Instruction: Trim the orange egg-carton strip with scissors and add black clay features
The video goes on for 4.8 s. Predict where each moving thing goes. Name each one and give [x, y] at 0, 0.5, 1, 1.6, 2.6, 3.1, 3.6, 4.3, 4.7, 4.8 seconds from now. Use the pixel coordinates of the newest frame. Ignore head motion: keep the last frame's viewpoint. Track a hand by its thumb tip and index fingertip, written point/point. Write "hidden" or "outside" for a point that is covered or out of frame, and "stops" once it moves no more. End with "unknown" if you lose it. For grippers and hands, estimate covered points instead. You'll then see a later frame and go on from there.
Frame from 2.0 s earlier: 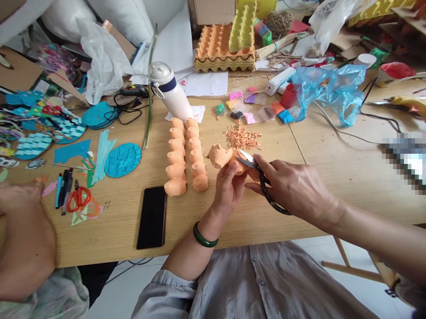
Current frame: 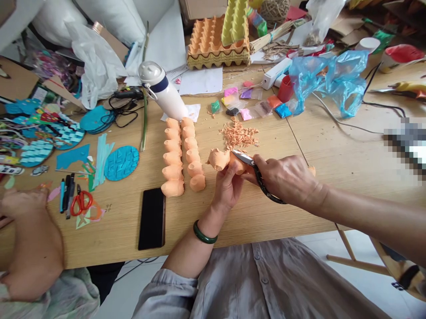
orange egg-carton strip: [240, 166] [254, 174] [246, 182] [244, 184] [239, 173] [250, 172] [251, 165] [246, 155] [242, 166] [240, 168]
large black-handled scissors: [256, 167] [264, 151] [256, 166] [257, 161] [258, 151] [263, 156] [264, 149] [269, 146] [265, 148] [261, 152]
left hand: [239, 157]/[239, 152] [225, 152]/[234, 152] [215, 151]/[225, 150] [214, 149]/[221, 151] [212, 135]/[216, 131] [240, 134]/[231, 131] [228, 126]/[229, 130] [246, 127]/[232, 123] [233, 135]/[228, 135] [230, 136]/[226, 135]
right hand: [252, 168]/[261, 167] [245, 155]/[263, 162] [255, 168]/[253, 166] [253, 163]/[254, 167] [250, 158]/[243, 156] [249, 163]/[259, 163] [252, 155]/[256, 157] [255, 145]/[255, 154] [254, 151]/[252, 153] [253, 153]/[251, 156]

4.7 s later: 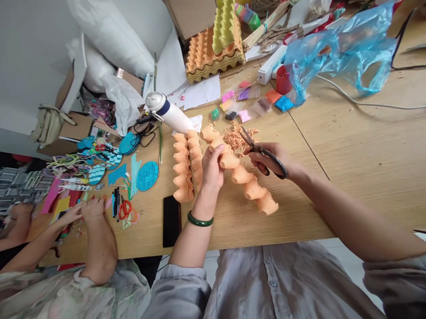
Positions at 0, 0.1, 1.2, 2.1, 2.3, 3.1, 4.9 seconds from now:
orange egg-carton strip: [238, 171] [236, 173] [241, 186] [233, 177] [234, 177] [234, 178] [245, 187]
large black-handled scissors: [258, 151] [255, 154] [247, 165] [250, 156] [254, 151] [254, 152] [246, 165]
left hand: [224, 143]/[220, 144] [221, 145]/[219, 144] [213, 156]/[226, 151] [214, 155]/[212, 152] [216, 155]/[212, 153] [213, 155]/[213, 152] [216, 158]/[231, 157]
right hand: [246, 155]/[247, 157] [246, 157]/[246, 160] [247, 166]/[239, 159] [253, 157]/[243, 148] [257, 152]/[248, 143] [252, 156]/[247, 149] [242, 168]/[244, 169]

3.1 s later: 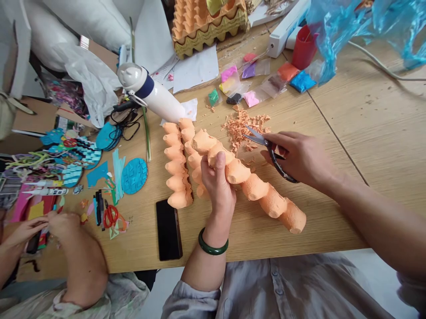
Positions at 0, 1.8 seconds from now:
orange egg-carton strip: [248, 181] [260, 192]
large black-handled scissors: [269, 145] [259, 162]
left hand: [218, 151]/[217, 146] [221, 154]/[240, 152]
right hand: [266, 150]/[258, 140] [254, 165]/[254, 166]

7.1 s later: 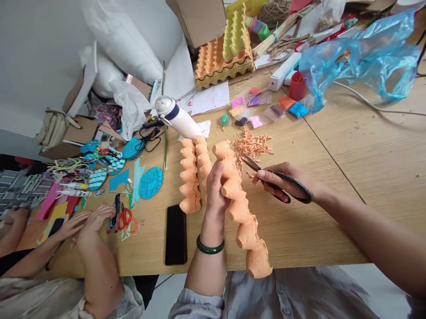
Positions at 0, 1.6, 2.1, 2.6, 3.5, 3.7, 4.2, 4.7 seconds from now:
orange egg-carton strip: [236, 201] [220, 214] [235, 209] [228, 209] [233, 201] [234, 201] [238, 199] [240, 199]
left hand: [221, 161]/[225, 158] [218, 159]/[233, 156] [226, 167]/[229, 159] [221, 167]/[228, 162] [225, 163]/[230, 152] [225, 163]/[230, 151] [234, 163]/[232, 150] [234, 162]/[236, 158]
right hand: [254, 172]/[258, 186] [255, 174]/[257, 167] [247, 176]/[267, 189] [250, 169]/[257, 183] [253, 188]/[266, 195] [253, 187]/[266, 195] [251, 178]/[267, 191] [249, 174]/[271, 187]

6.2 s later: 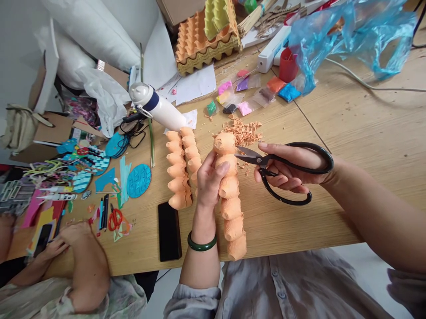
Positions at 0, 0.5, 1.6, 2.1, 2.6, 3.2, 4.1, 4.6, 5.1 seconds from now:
orange egg-carton strip: [230, 195] [232, 195] [222, 196] [214, 202] [207, 207] [208, 206] [214, 204] [213, 199] [213, 176]
large black-handled scissors: [265, 162] [268, 163] [262, 159] [256, 150] [255, 149] [254, 155] [253, 157] [253, 156] [259, 149]
left hand: [230, 156]/[229, 144] [232, 157]/[229, 145] [208, 163]/[219, 157] unknown
right hand: [252, 143]/[258, 181] [251, 147]/[263, 181] [252, 167]/[259, 168] [252, 155]/[250, 145] [257, 150]/[249, 138] [252, 158]/[247, 145] [252, 160]/[251, 157] [244, 160]/[250, 158] [243, 148]/[250, 157]

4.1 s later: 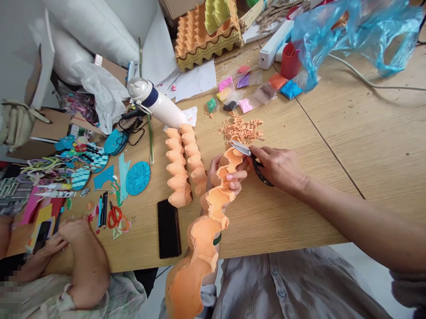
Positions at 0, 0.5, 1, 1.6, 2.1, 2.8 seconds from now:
orange egg-carton strip: [214, 202] [213, 197] [212, 174] [216, 177] [221, 178] [243, 182]
large black-handled scissors: [253, 155] [254, 153] [260, 146] [259, 145] [258, 136] [288, 107]
left hand: [224, 153]/[236, 152] [220, 153]/[231, 145] [176, 151]/[188, 140] [181, 154]/[194, 141] [201, 135]/[208, 119] [238, 141]/[235, 113]
right hand: [252, 157]/[251, 155] [245, 157]/[250, 156] [244, 145]/[250, 155] [256, 139]/[245, 149] [255, 132]/[249, 152] unknown

